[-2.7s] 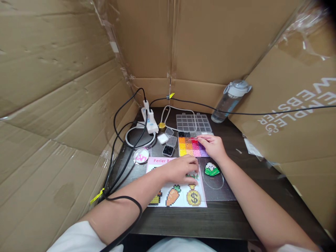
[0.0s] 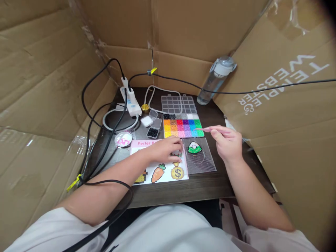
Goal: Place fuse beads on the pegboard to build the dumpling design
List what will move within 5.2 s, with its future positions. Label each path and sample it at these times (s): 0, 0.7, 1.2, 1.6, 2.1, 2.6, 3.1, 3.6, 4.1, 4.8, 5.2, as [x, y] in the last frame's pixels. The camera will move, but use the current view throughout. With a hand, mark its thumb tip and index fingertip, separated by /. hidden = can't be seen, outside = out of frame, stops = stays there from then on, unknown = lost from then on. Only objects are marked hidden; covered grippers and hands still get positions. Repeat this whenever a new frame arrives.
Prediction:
pink tweezers: [209, 130] [214, 156] stops
right hand: [209, 130]/[207, 129] [214, 157]/[212, 155] [211, 160]/[208, 158] [211, 160]/[208, 158] [213, 159]/[210, 157] [213, 157]/[210, 156] [214, 156]/[211, 154] [212, 159]/[209, 156] stops

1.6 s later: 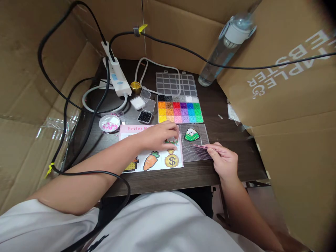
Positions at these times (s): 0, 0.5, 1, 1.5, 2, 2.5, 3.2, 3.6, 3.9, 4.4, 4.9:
pink tweezers: [208, 148] [210, 146] [210, 145] [211, 144] [209, 145] [208, 145] [208, 146] [209, 145] [210, 145] [230, 147] [239, 152]
right hand: [208, 149]/[204, 146] [209, 147]/[207, 145] [209, 145]/[207, 144] [211, 144]/[208, 142] [208, 147]/[205, 144] [207, 147]/[204, 144] [208, 147]/[205, 145] [209, 146]/[206, 144] [210, 146]/[208, 144] [239, 139]/[233, 145] [252, 141]/[253, 144]

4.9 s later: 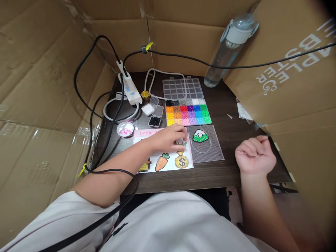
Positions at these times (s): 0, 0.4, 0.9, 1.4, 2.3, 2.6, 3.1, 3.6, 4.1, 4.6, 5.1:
pink tweezers: [252, 150] [252, 157] [254, 158] [250, 160] [250, 160] [250, 160] [251, 160] [252, 160] [260, 150] [254, 148] [259, 143]
right hand: [266, 139]/[268, 142] [288, 147]/[269, 162] [296, 155]/[274, 159] [300, 156]/[274, 161] [298, 150]/[273, 160] [298, 151]/[273, 161] [305, 153]/[279, 159] [303, 152]/[280, 156] [271, 141]/[272, 150] [271, 133]/[255, 141] [272, 137]/[267, 141]

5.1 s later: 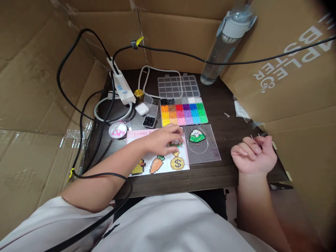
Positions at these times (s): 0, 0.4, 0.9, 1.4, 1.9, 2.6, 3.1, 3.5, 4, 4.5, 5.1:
pink tweezers: [256, 144] [258, 143] [259, 144] [259, 144] [263, 142] [248, 137] [195, 95] [181, 103] [180, 104] [180, 104] [183, 103]
right hand: [270, 137]/[264, 142] [279, 140]/[267, 142] [265, 146]/[263, 140] [264, 148]/[264, 141] [269, 142]/[267, 140] [250, 137]/[245, 133] [185, 96]/[186, 96] [174, 104]/[174, 105] [173, 105]/[174, 106] [173, 105]/[175, 107] [175, 102]/[177, 104]

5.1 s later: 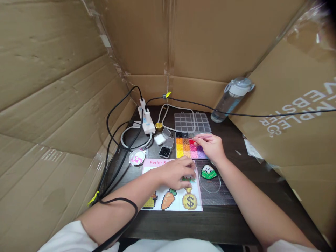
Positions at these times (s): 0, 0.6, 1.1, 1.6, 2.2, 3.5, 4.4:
pink tweezers: [200, 139] [231, 179] [230, 181] [229, 181] [231, 180] [196, 140] [195, 140]
right hand: [193, 137]/[194, 139] [228, 179]/[227, 179] [226, 180]/[226, 180] [225, 181]/[225, 180] [230, 179]/[229, 178] [190, 139]/[191, 140] [189, 139]/[190, 140]

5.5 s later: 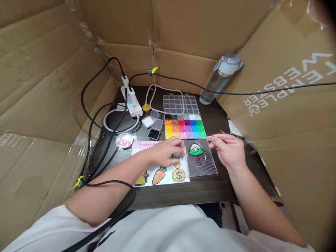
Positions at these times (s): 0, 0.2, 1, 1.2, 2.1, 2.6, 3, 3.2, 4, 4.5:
pink tweezers: [216, 139] [216, 153] [214, 156] [214, 156] [216, 155] [217, 154] [217, 155] [217, 155] [216, 125] [188, 120]
right hand: [210, 137]/[211, 137] [213, 152]/[213, 152] [209, 156]/[209, 155] [209, 156]/[209, 155] [213, 155]/[213, 154] [215, 154]/[215, 153] [215, 154]/[215, 153] [215, 154]/[215, 152] [213, 124]/[212, 124] [182, 119]/[182, 120]

